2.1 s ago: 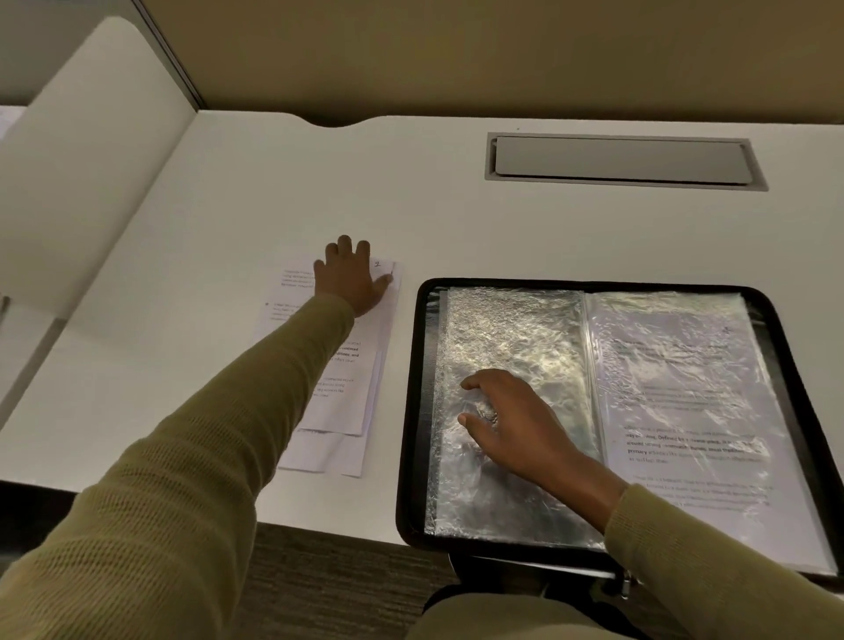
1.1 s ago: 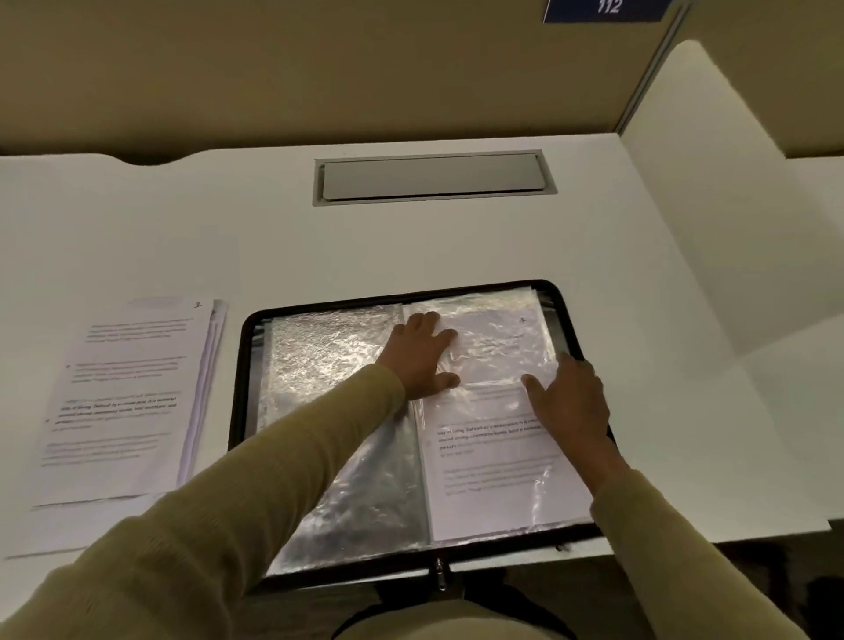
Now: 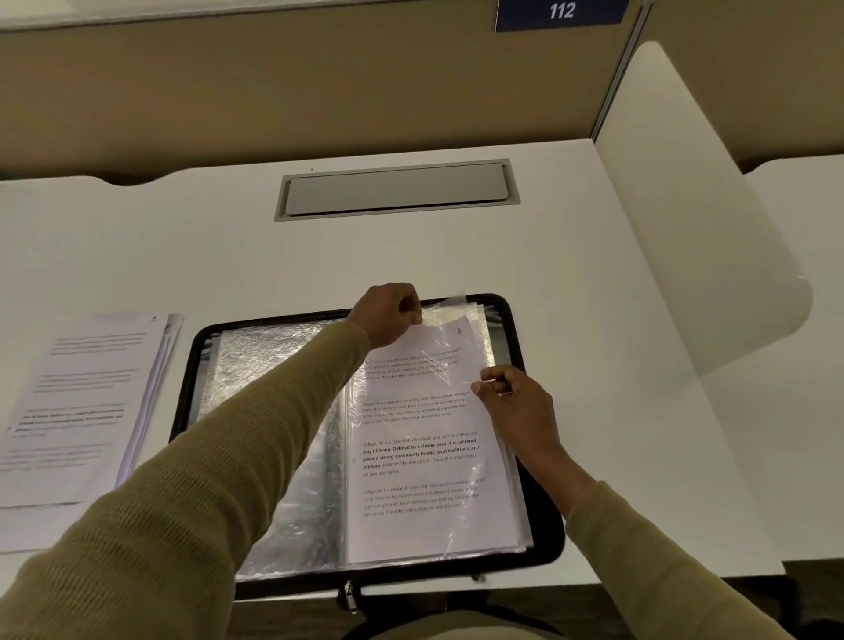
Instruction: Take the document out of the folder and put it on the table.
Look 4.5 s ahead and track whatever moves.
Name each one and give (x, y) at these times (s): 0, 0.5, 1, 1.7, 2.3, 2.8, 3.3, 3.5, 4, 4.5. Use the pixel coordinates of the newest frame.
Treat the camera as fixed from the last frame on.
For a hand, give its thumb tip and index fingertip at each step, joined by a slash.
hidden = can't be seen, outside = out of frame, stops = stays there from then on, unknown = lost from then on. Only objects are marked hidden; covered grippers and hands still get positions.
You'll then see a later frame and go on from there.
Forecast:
printed paper sheet: (430, 435) (430, 435) (430, 435) (426, 428) (400, 314) (365, 217) (283, 181) (195, 196) (10, 359) (72, 438)
clear plastic sleeve: (430, 429) (429, 424) (429, 422) (429, 424) (431, 432) (432, 432) (432, 431) (400, 436) (283, 459) (277, 446)
left hand: (417, 320)/(417, 315) (416, 306)/(415, 309) (402, 291)/(409, 296) (426, 274)/(413, 337) (397, 228)/(395, 243) (354, 138)/(359, 121) (265, 70)/(269, 49) (173, 55)/(181, 45) (39, 221)/(46, 214) (81, 338)/(88, 330)
right hand: (478, 382)/(481, 377) (475, 377)/(477, 372) (475, 376)/(476, 375) (478, 376)/(477, 376) (476, 403)/(480, 408) (476, 405)/(476, 412) (443, 399)/(458, 418) (381, 390)/(397, 412) (212, 423)/(219, 432) (158, 515)/(184, 485)

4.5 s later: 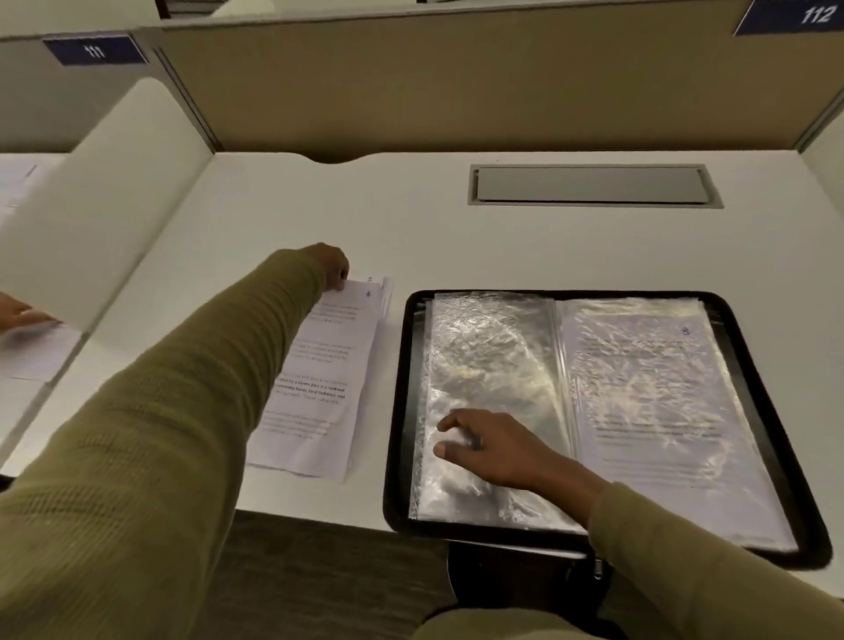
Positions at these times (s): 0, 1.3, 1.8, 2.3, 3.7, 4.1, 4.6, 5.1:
printed paper sheet: (314, 372) (315, 349) stops
printed paper sheet: (666, 422) (666, 422) (666, 422) (666, 422) (659, 411) (652, 356) (662, 291) (665, 167)
clear plastic sleeve: (493, 409) (501, 425) stops
clear plastic sleeve: (666, 416) (666, 416) (689, 412) (695, 404) (671, 405) (666, 410) (662, 420) (660, 415)
left hand: (337, 285)/(336, 279) (557, 322)/(551, 306) (618, 325)/(615, 290) (645, 311)/(637, 303) (645, 308)/(640, 300) (657, 273)/(647, 258) (653, 210)/(640, 195) (600, 92)/(603, 99)
right hand: (435, 446)/(439, 426) (658, 414)/(705, 388) (718, 380)/(735, 381) (737, 380)/(747, 382) (717, 367)/(720, 370) (718, 377)/(721, 384) (716, 386)/(720, 391) (703, 393)/(707, 404)

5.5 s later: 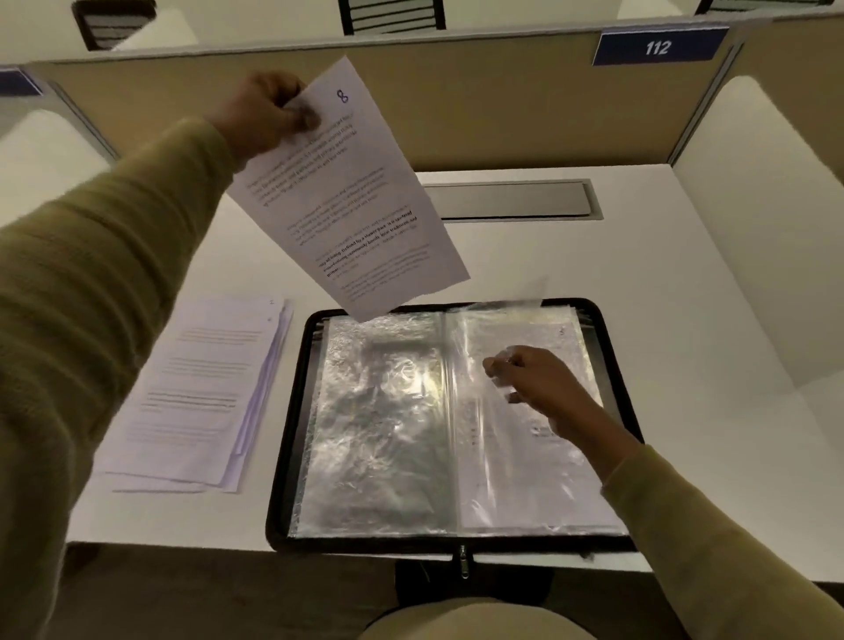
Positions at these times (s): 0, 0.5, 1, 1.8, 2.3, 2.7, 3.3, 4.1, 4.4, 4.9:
printed paper sheet: (350, 198) (162, 319) (192, 389) (197, 382) stops
printed paper sheet: (534, 435) (534, 435) (534, 435) (534, 435) (534, 435) (534, 435) (534, 435) (534, 435) (534, 435) (528, 417)
clear plastic sleeve: (498, 416) (387, 426) (386, 422) (391, 441) stops
clear plastic sleeve: hidden (513, 414) (513, 414) (513, 414) (513, 414) (527, 415) stops
left hand: (315, 120)/(320, 120) (181, 224)/(184, 203) (212, 311)/(225, 293) (261, 301)/(255, 282) (396, 325)/(393, 305) (476, 340)/(472, 318) (505, 318)/(505, 300) (508, 301)/(508, 308) (514, 303)/(515, 318) (520, 325)/(518, 317)
right hand: (486, 361)/(489, 373) (340, 402)/(344, 405) (321, 432)/(327, 421) (395, 403)/(402, 388) (523, 411)/(561, 391) (570, 398)/(589, 387) (594, 387)/(595, 381) (582, 391)/(584, 394) stops

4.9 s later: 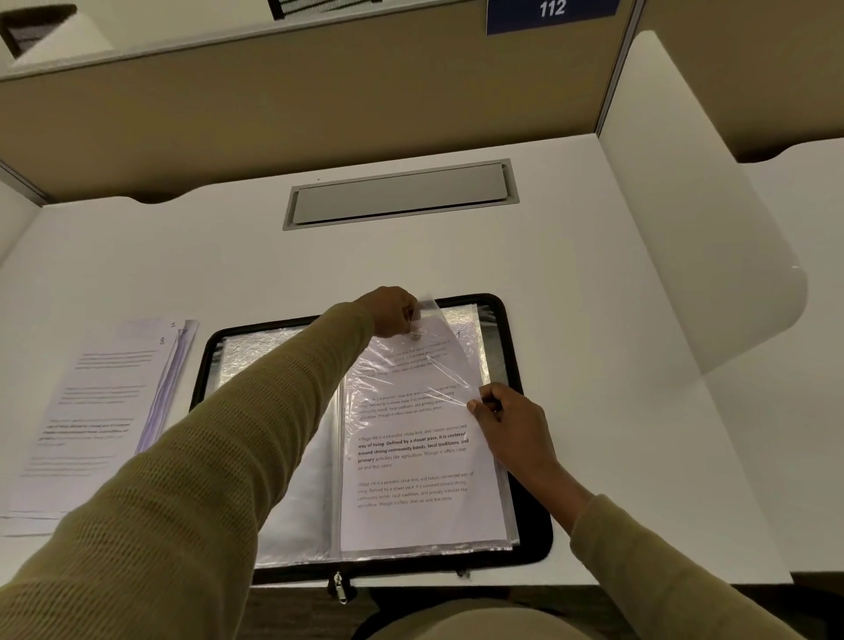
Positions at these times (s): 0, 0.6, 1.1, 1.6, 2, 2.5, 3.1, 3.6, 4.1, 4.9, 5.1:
printed paper sheet: (417, 429) (404, 334) (302, 210) (97, 202) (20, 334) (67, 428) (105, 429) (91, 416) stops
clear plastic sleeve: (419, 425) (420, 429) (423, 427) (337, 430) (272, 445) (270, 442) (283, 457) stops
clear plastic sleeve: hidden hidden hidden hidden (377, 434) (377, 434) (377, 434) (377, 434) (394, 430) (403, 424) (402, 423)
left hand: (414, 330)/(414, 321) (388, 251)/(393, 251) (259, 131)/(265, 139) (43, 98)/(63, 104) (16, 220)/(22, 211) (101, 332)/(104, 324) (148, 330)/(148, 318) (291, 342)/(291, 331) (376, 330)/(375, 316) (394, 307)/(402, 311) (395, 304)/(401, 306)
right hand: (471, 402)/(473, 405) (476, 410)/(477, 413) (460, 404)/(464, 411) (308, 374)/(319, 383) (212, 408)/(226, 411) (188, 466)/(198, 462) (277, 440)/(288, 418) (442, 424)/(482, 400) (465, 394)/(475, 400) (466, 402)/(473, 401) (467, 401)/(472, 406)

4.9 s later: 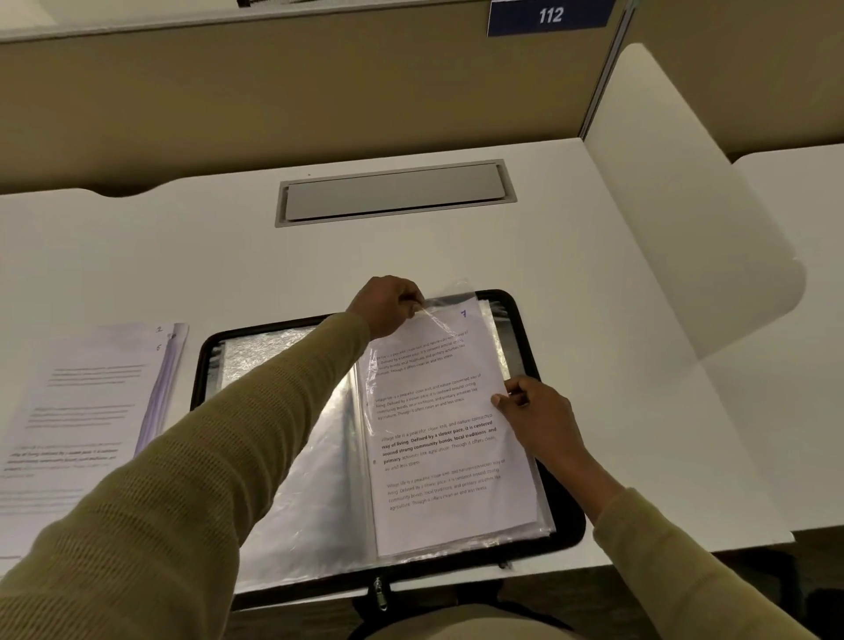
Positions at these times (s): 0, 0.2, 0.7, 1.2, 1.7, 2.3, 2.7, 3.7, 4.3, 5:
printed paper sheet: (443, 425) (443, 425) (444, 426) (435, 388) (401, 264) (235, 172) (21, 258) (72, 453) (62, 441) (62, 441)
clear plastic sleeve: (443, 420) (443, 418) (447, 422) (447, 425) (447, 432) (411, 438) (299, 462) (259, 460) (290, 453) (274, 458)
left hand: (413, 304)/(420, 307) (415, 300)/(421, 302) (421, 325)/(421, 317) (426, 300)/(420, 291) (356, 185)/(359, 191) (173, 74)/(184, 84) outside (97, 353)/(102, 343) (270, 383)/(257, 371) (236, 360)/(257, 347)
right hand: (494, 395)/(500, 394) (495, 394)/(498, 399) (497, 395)/(499, 400) (495, 397)/(499, 400) (502, 408)/(492, 411) (431, 382)/(435, 391) (271, 400)/(282, 407) (214, 479)/(217, 478) (274, 471)/(301, 416) (268, 497)/(295, 421)

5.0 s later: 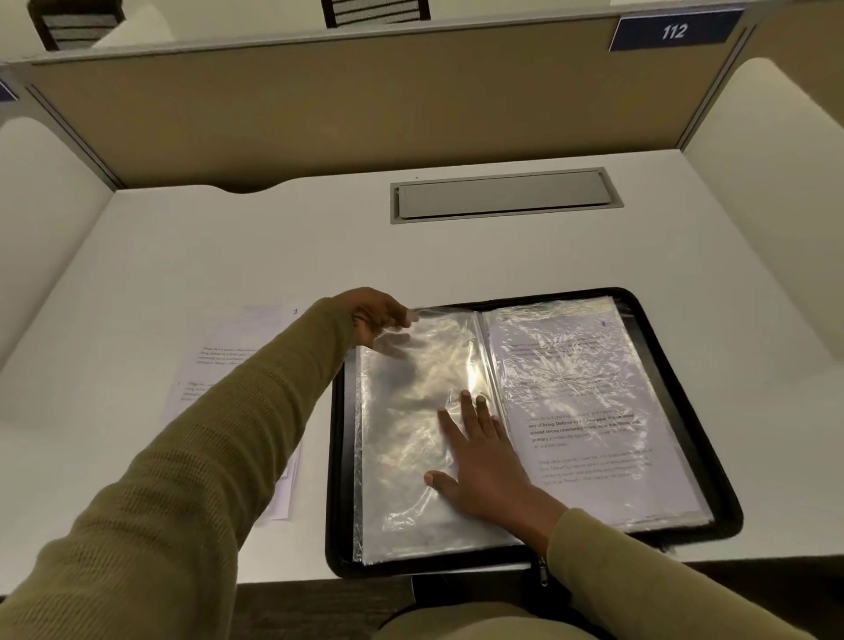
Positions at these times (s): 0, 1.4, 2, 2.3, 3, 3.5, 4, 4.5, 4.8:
printed paper sheet: (587, 416) (587, 416) (587, 416) (587, 416) (587, 416) (574, 366) (570, 237) (512, 168) (398, 179)
clear plastic sleeve: (429, 433) (453, 450) stops
clear plastic sleeve: (587, 409) (587, 414) (590, 407) (590, 406) (592, 410) (588, 416) (584, 423) (573, 416) (531, 421)
left hand: (403, 336)/(415, 327) (551, 335)/(543, 309) (563, 308)/(564, 295) (562, 296)/(560, 298) (569, 292)/(568, 316) (585, 255)/(572, 292) (586, 156)/(550, 186) (508, 49)/(469, 107) (405, 29)/(371, 83)
right hand: (425, 469)/(443, 400) (632, 380)/(645, 376) (653, 377)/(652, 369) (650, 374)/(652, 373) (649, 375)/(650, 375) (633, 390)/(642, 386) (638, 399)/(643, 403) (588, 378)/(597, 394) (503, 387)/(509, 400)

